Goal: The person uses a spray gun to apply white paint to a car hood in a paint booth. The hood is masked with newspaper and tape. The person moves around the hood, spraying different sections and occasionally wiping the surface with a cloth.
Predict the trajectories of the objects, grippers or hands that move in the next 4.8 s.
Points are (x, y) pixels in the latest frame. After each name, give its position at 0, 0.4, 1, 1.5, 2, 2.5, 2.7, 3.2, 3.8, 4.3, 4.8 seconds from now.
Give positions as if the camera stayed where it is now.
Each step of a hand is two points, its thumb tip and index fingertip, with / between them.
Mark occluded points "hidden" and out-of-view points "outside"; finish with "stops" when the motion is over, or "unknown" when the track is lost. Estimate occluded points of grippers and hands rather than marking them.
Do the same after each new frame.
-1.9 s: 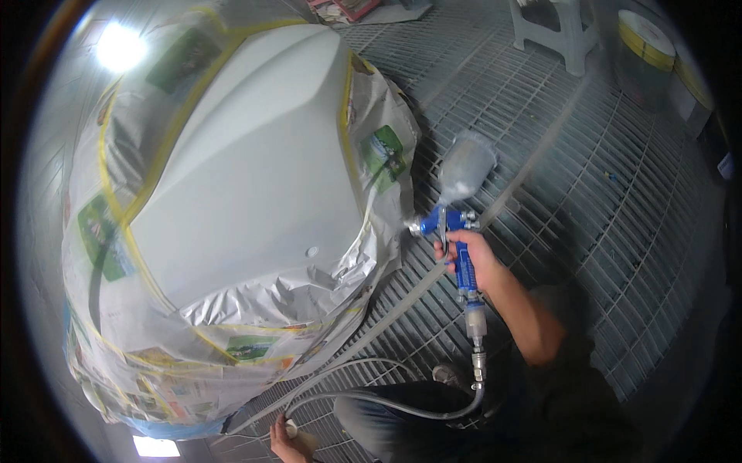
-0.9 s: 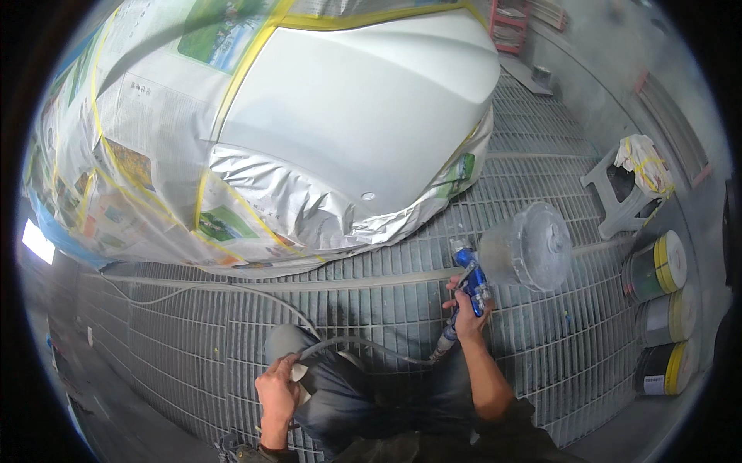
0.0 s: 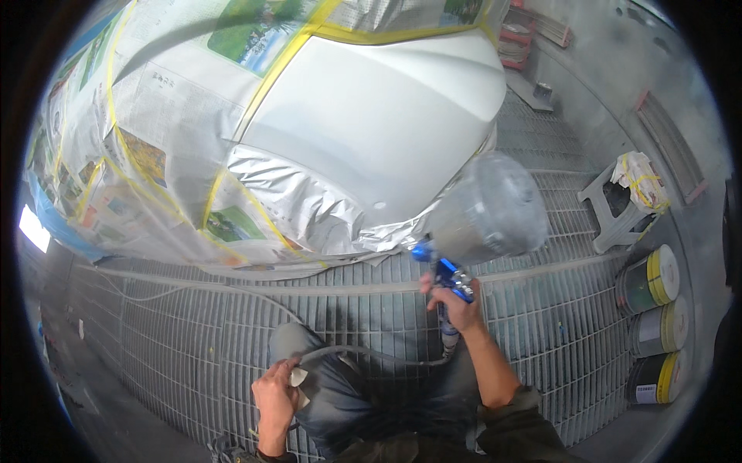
blue spray gun with paint cup: (446, 266) (440, 258) (420, 240) (406, 220) (387, 189) (347, 191) (417, 216) (443, 178) (487, 269) (488, 278) (462, 264)
gray air hose: (362, 352) (355, 349) (345, 349) (340, 344) (333, 340) (325, 343) (324, 359) (283, 371) (303, 368) (334, 380) (337, 382)
small white wiping cloth: (299, 382) (290, 382) (273, 379) (261, 375) (255, 375) (247, 380) (245, 383) (193, 388) (212, 386) (245, 386) (243, 387)
left hand: (287, 380)/(296, 361) (279, 380)/(286, 359) (265, 378)/(267, 358) (253, 374)/(255, 354) (247, 372)/(248, 352) (240, 379)/(240, 359) (237, 382)/(238, 362) (181, 381)/(179, 367) (201, 377)/(201, 362) (238, 381)/(243, 365) (238, 382)/(239, 367)
right hand: (439, 288)/(430, 276) (430, 284)/(424, 262) (413, 269)/(403, 251) (402, 260)/(386, 235) (390, 240)/(370, 218) (352, 245)/(333, 214) (410, 271)/(392, 235) (430, 233)/(408, 220) (471, 278)/(466, 272) (476, 309)/(462, 298) (446, 306)/(430, 290)

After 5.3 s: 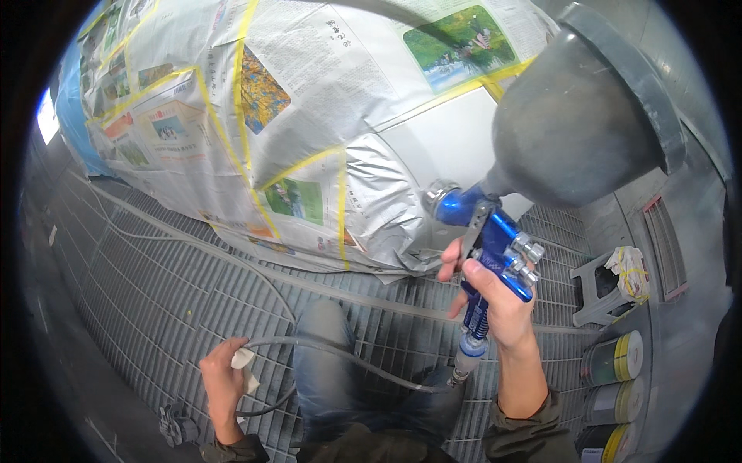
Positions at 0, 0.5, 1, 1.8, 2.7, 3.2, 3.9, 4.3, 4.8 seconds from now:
blue spray gun with paint cup: (487, 216) (505, 302) (497, 347) (510, 267) (461, 340) (459, 325) (452, 316) (452, 327) (469, 315)
gray air hose: (345, 354) (311, 362) (356, 373) (347, 376) (334, 384) (330, 381) (322, 374) (326, 377) (330, 383)
small white wiping cloth: (245, 365) (217, 351) (298, 329) (317, 324) (313, 326) (314, 329) (309, 329) (316, 326) (325, 325)
left hand: (238, 358)/(242, 341) (211, 341)/(216, 328) (295, 317)/(302, 306) (317, 314)/(321, 304) (316, 315)/(318, 308) (320, 319)/(320, 312) (317, 318)/(316, 312) (325, 315)/(323, 309) (337, 313)/(331, 307)
right hand: (472, 259)/(457, 247) (492, 325)/(473, 321) (482, 364)/(471, 359) (498, 292)/(479, 290) (446, 353)/(436, 343) (442, 336)/(434, 327) (438, 327)/(427, 321) (435, 345)/(417, 333) (449, 339)/(435, 322)

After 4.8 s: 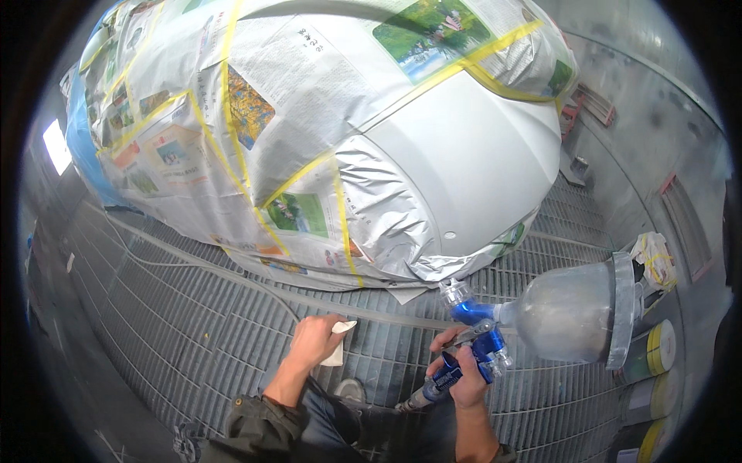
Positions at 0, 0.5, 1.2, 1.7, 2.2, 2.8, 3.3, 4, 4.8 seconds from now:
blue spray gun with paint cup: (485, 321) (465, 329) (512, 306) (506, 330) (526, 336) (488, 351) (477, 355) (469, 359) (475, 358)
small white wiping cloth: (336, 341) (334, 343) (330, 349) (328, 348) (328, 349) (326, 354) (326, 355) (327, 355) (332, 356)
left hand: (348, 328)/(343, 322) (345, 329)/(340, 323) (346, 336)/(339, 329) (344, 339)/(337, 330) (344, 340)/(337, 331) (342, 345)/(336, 338) (344, 345)/(336, 338) (344, 347)/(337, 338) (352, 346)/(345, 338)
right hand: (464, 348)/(448, 331) (444, 354)/(430, 338) (494, 333)/(471, 314) (492, 353)/(471, 356) (514, 356)/(492, 341) (476, 366)/(462, 359) (465, 370)/(453, 363) (455, 373)/(447, 364) (462, 379)/(445, 358)

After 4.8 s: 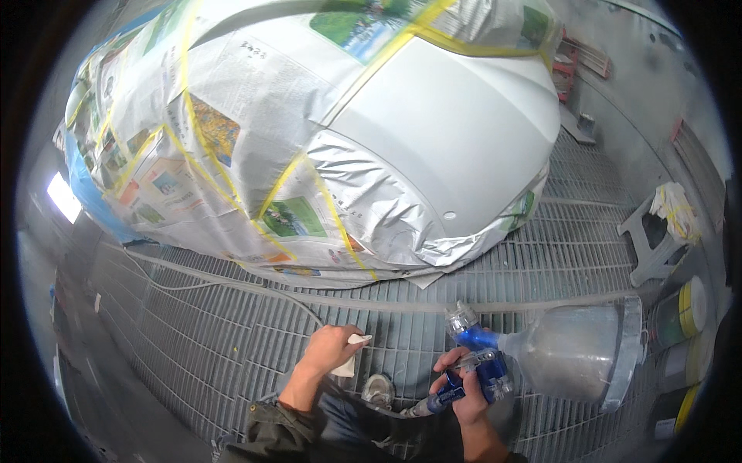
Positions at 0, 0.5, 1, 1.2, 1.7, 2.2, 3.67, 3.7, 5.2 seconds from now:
blue spray gun with paint cup: (487, 346) (487, 357) (482, 362) (481, 364) (520, 339) (503, 350) (506, 343) (506, 340) (525, 355)
gray air hose: (362, 403) (374, 408) (364, 407) (360, 405) (375, 403) (384, 407) (386, 414) (388, 413) (392, 423)
small white wiping cloth: (348, 355) (351, 357) (346, 355) (343, 354) (348, 350) (350, 350) (360, 353) (360, 353) (331, 244)
left hand: (366, 343)/(359, 336) (367, 344)/(362, 337) (364, 343)/(357, 335) (362, 343)/(356, 335) (366, 339)/(360, 330) (368, 339)/(361, 331) (377, 339)/(370, 330) (377, 339)/(370, 331) (344, 222)/(344, 203)
right hand: (473, 371)/(455, 349) (469, 380)/(465, 355) (465, 383)/(464, 350) (463, 384)/(468, 346) (501, 362)/(493, 351) (488, 368)/(489, 348) (492, 361)/(479, 353) (491, 361)/(477, 352) (505, 374)/(500, 381)

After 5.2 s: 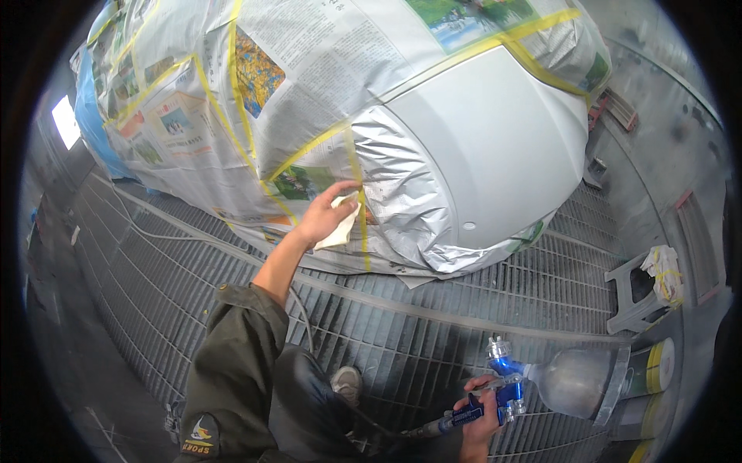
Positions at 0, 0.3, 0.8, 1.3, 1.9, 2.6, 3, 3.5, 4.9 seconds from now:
blue spray gun with paint cup: (512, 376) (505, 379) (510, 376) (475, 374) (475, 371) (477, 377) (479, 377) (488, 377) (488, 369)
gray air hose: (371, 422) (372, 426) (378, 423) (363, 427) (296, 322) stops
small white wiping cloth: (339, 226) (343, 249) (351, 321) (361, 367) (364, 366) (368, 363) (368, 363) (340, 316) (241, 214)
left hand: (357, 206)/(362, 186) (354, 232)/(360, 212) (375, 311)/(374, 298) (381, 366)/(379, 357) (382, 363)/(384, 351) (382, 359)/(382, 351) (385, 363)/(381, 352) (345, 297)/(340, 273) (246, 197)/(242, 185)
right hand: (491, 391)/(483, 397) (484, 393)/(475, 392) (489, 391)/(480, 387) (460, 391)/(449, 380) (461, 387)/(449, 379) (462, 386)/(449, 380) (465, 386)/(450, 381) (471, 388)/(457, 382) (472, 380)/(460, 373)

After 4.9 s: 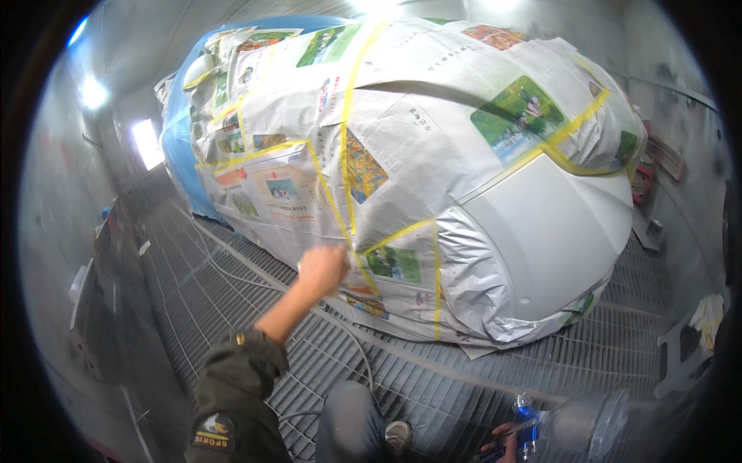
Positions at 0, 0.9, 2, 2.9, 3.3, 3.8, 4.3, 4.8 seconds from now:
blue spray gun with paint cup: (527, 422) (513, 427) (650, 290) (667, 274) (281, 88) (205, 48) (206, 38) (157, 87)
gray air hose: (365, 359) (416, 447) (396, 426) (173, 358) (131, 270) (182, 277) (187, 183) (153, 176)
small white wiping cloth: (339, 278) (397, 403) outside hidden hidden hidden hidden hidden
left hand: (345, 265)/(342, 254) (414, 400)/(407, 390) outside/(386, 444) (158, 350)/(173, 353) (141, 290)/(153, 289) (142, 310)/(143, 314) (168, 212)/(173, 213) (167, 187)/(170, 187)
right hand: (512, 431)/(503, 425) (500, 439)/(504, 421) (627, 304)/(621, 297) (625, 257)/(614, 266) (272, 93)/(283, 100) (197, 55)/(198, 63) (194, 42)/(205, 54) (151, 93)/(159, 95)

